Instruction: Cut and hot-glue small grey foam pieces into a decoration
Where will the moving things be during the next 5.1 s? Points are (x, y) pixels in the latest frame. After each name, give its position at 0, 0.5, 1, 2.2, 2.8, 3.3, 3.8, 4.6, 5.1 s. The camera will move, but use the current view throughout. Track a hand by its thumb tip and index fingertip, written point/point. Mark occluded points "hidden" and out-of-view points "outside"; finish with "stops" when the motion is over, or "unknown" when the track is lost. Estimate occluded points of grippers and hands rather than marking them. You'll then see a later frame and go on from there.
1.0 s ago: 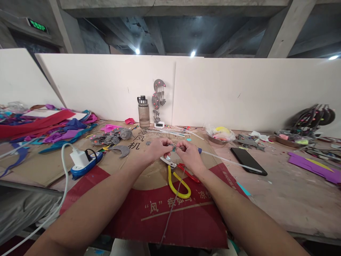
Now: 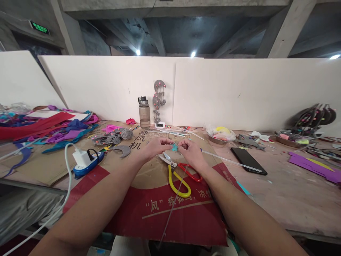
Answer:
thin grey strip with teal tip: (174, 147) (173, 151) (173, 153) (174, 150) (168, 144) (148, 124) (166, 137) (163, 136) (164, 137)
blue hot glue gun: (199, 151) (199, 151) (199, 151) (199, 151) (199, 151) (199, 151) (193, 148) (182, 133) (182, 135)
left hand: (174, 147)/(175, 146) (172, 154)/(173, 155) (173, 153)/(174, 154) (176, 150)/(175, 148) (167, 142)/(166, 142) (147, 123)/(145, 123) (167, 134)/(164, 136) stops
right hand: (180, 148)/(179, 149) (177, 153)/(176, 154) (178, 153)/(176, 153) (178, 148)/(177, 151) (177, 147)/(175, 148) (183, 147)/(183, 153) (191, 151)/(191, 151) (181, 143)/(182, 132) (180, 144)/(180, 134)

